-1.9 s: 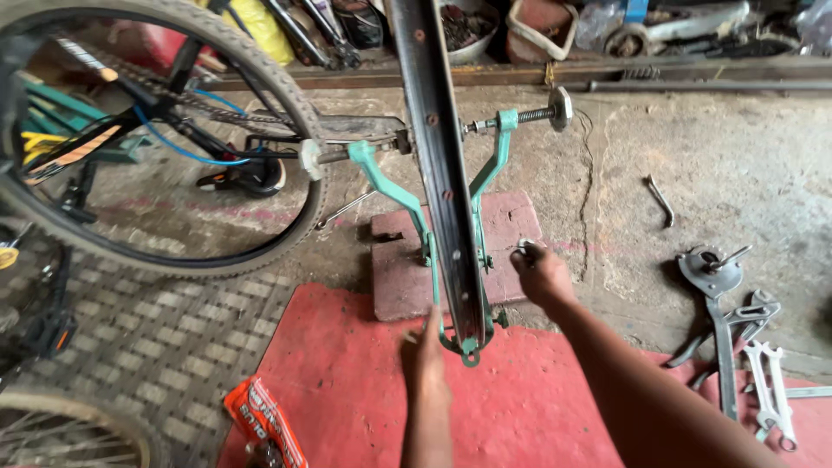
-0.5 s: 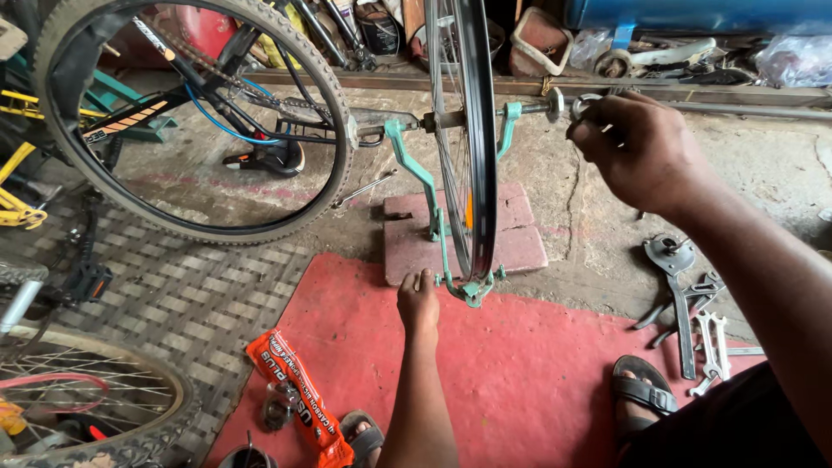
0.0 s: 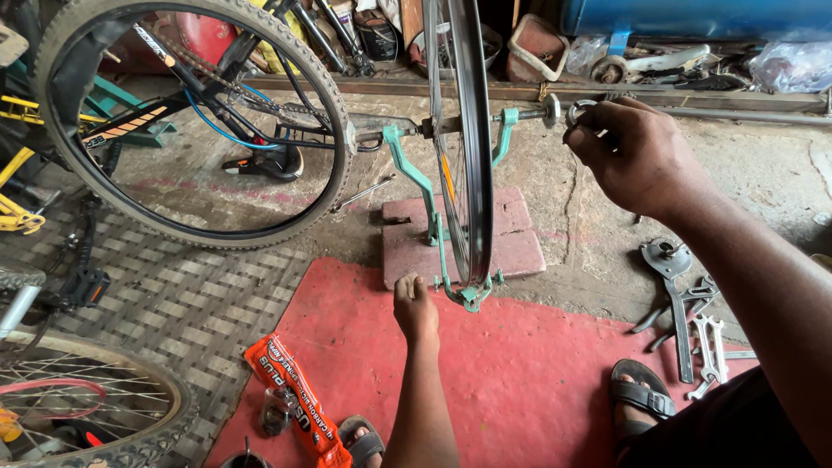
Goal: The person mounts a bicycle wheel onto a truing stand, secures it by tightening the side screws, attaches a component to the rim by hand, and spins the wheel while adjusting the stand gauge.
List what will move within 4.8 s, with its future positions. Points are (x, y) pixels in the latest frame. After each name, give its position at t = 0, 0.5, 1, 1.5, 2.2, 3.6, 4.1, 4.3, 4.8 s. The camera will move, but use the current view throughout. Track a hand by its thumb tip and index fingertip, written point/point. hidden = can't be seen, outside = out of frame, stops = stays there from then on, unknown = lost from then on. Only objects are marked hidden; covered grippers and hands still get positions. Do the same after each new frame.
black tireless bicycle wheel with orange reflector: (460, 124) (460, 124) (460, 124) (460, 124) (460, 124) (449, 110) (495, 100) (497, 98) (530, 100)
small round metal spoke wrench: (580, 114) (577, 116) (556, 129) (499, 202) (478, 240) (479, 242) (487, 242) (503, 257) (502, 263)
left hand: (418, 280)/(419, 276) (420, 279)/(418, 275) (447, 287)/(447, 276) (454, 301)/(442, 290) (462, 297)/(447, 288) (440, 272)/(450, 276) (427, 159)/(435, 181) (464, 140)/(449, 149) (474, 265)/(463, 259)
right hand: (574, 138)/(582, 122) (572, 140)/(578, 127) (552, 141)/(560, 140) (502, 193)/(500, 199) (481, 248)/(481, 242) (481, 237)/(484, 248) (483, 239)/(488, 245) (493, 252)/(494, 259) (495, 259)/(495, 265)

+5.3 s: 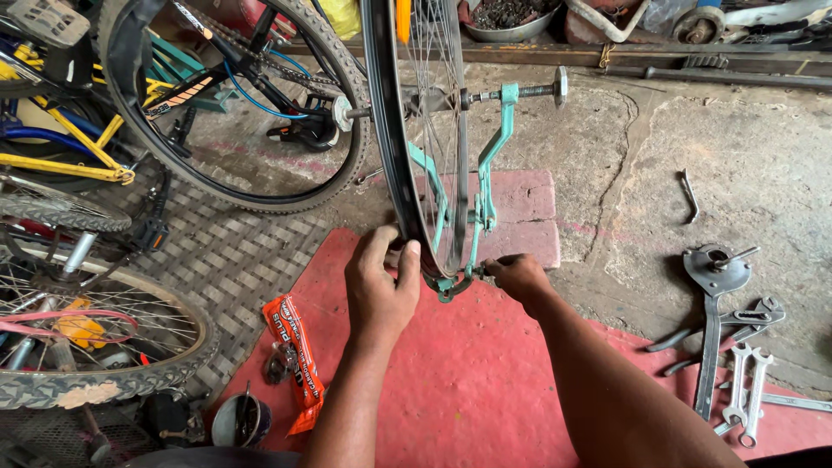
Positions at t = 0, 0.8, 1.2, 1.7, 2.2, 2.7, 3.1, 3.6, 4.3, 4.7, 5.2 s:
black tireless bicycle wheel with orange reflector: (421, 104) (422, 104) (422, 106) (418, 104) (418, 102) (408, 102) stops
small round metal spoke wrench: hidden hidden hidden hidden (472, 232) (468, 230) (465, 229) (461, 227) (450, 257) stops
left hand: (414, 244)/(405, 235) (411, 234)/(403, 229) (427, 272)/(418, 269) (415, 252)/(404, 248) (428, 277)/(422, 263) (449, 285)/(436, 278) (444, 285)/(438, 282) (435, 293)/(424, 276) (434, 292)/(429, 296) stops
right hand: (488, 262)/(492, 269) (487, 262)/(491, 282) (489, 263)/(492, 281) (488, 260)/(495, 267) (470, 225)/(468, 214) (444, 222)/(448, 239) (447, 206)/(450, 221) (462, 219)/(460, 216) (449, 251)/(447, 249) (439, 248)/(452, 248) (439, 260)/(449, 250)

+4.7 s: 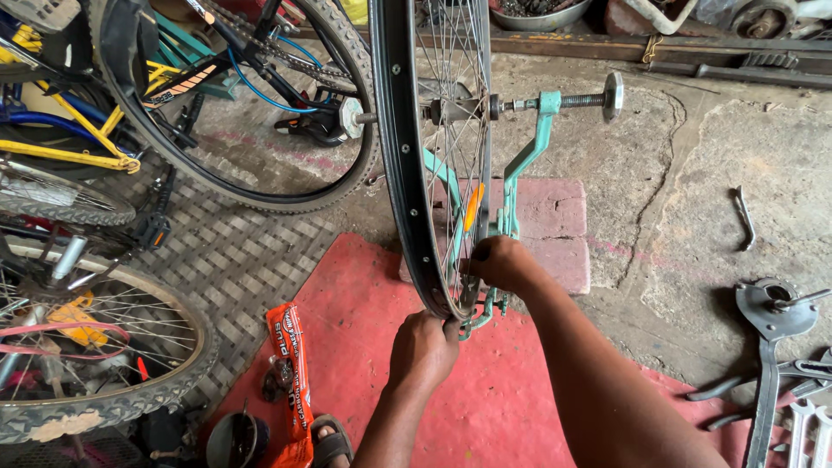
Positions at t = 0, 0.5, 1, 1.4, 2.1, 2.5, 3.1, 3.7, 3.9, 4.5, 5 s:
small round metal spoke wrench: (473, 268) (472, 271) (471, 275) (470, 279) (466, 273) (464, 270) (466, 275) (469, 281) (470, 283) (458, 275) (457, 275)
left hand: (458, 320)/(448, 326) (453, 321)/(446, 325) (454, 317)/(451, 313) (458, 312)/(448, 319) (453, 312)/(446, 318) (454, 312)/(443, 326) (459, 310)/(447, 322) (452, 310)/(450, 310) stops
right hand: (463, 266)/(477, 264) (462, 278)/(473, 266) (479, 262)/(479, 259) (471, 273)/(466, 267) (456, 278)/(464, 269) (466, 270)/(465, 263) (457, 277)/(471, 266) (480, 256)/(478, 259) (472, 268)/(469, 268) (459, 280)/(474, 271) (459, 280)/(474, 275)

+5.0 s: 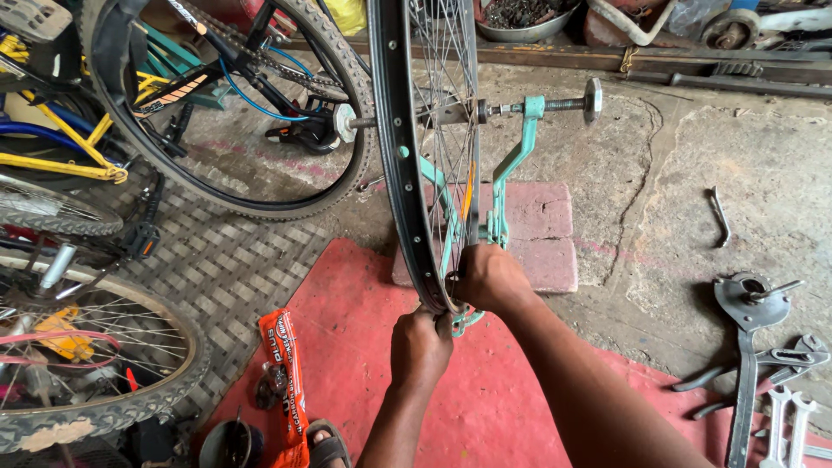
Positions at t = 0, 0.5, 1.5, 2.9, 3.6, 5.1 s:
black tireless bicycle wheel with orange reflector: (430, 117) (437, 118) (432, 117) (430, 116) (430, 120) (457, 120)
small round metal spoke wrench: (454, 278) (456, 281) (460, 286) (455, 263) (453, 280) (508, 297)
left hand: (451, 310)/(452, 307) (450, 312)/(448, 308) (449, 317)/(448, 316) (450, 315)/(446, 318) (448, 319)/(449, 316) (402, 236)/(397, 243)
right hand: (456, 282)/(471, 278) (460, 277)/(465, 277) (457, 275)/(456, 275) (458, 266)/(452, 259) (447, 284)/(465, 274) (495, 305)/(510, 294)

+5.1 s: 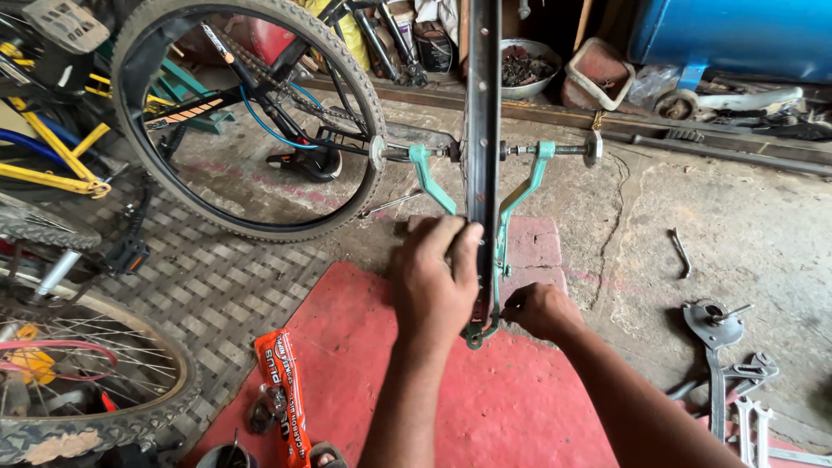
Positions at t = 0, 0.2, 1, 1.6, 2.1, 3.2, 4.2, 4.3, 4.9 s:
small round metal spoke wrench: (512, 308) (518, 304) (531, 310) stops
left hand: (473, 230)/(463, 237) (470, 306)/(465, 301) (479, 333)/(453, 311) (486, 339)/(447, 301) stops
right hand: (501, 314)/(512, 306) (503, 312)/(512, 306) (516, 314)/(524, 309) stops

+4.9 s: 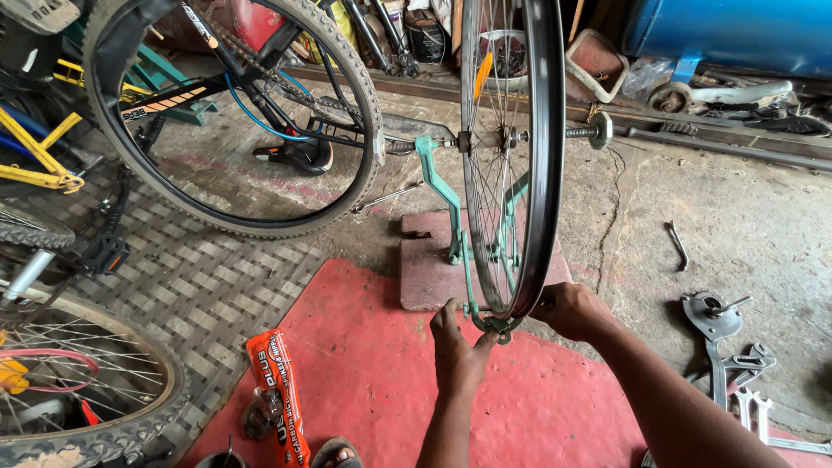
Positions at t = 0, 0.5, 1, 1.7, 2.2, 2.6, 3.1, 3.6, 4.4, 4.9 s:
small round metal spoke wrench: (545, 306) (537, 283) (528, 258) (510, 279) (510, 276) (507, 275) hidden hidden (504, 279) (519, 268)
left hand: (495, 334)/(455, 300) (496, 326)/(488, 319) (506, 319)/(491, 313) (502, 320)/(495, 315) (504, 320)/(494, 314) (503, 318)/(494, 307) (506, 317)/(495, 307) (502, 315)/(497, 310) (506, 319)/(499, 307) (508, 321)/(501, 313)
right hand: (528, 312)/(538, 304) (543, 281)/(536, 277) (533, 263)/(530, 251) (524, 295)/(514, 284) (513, 272)/(511, 268) (507, 274)/(506, 276) (498, 280)/(514, 277) (487, 292)/(494, 285) (504, 273)/(504, 267) (522, 263)/(526, 270)

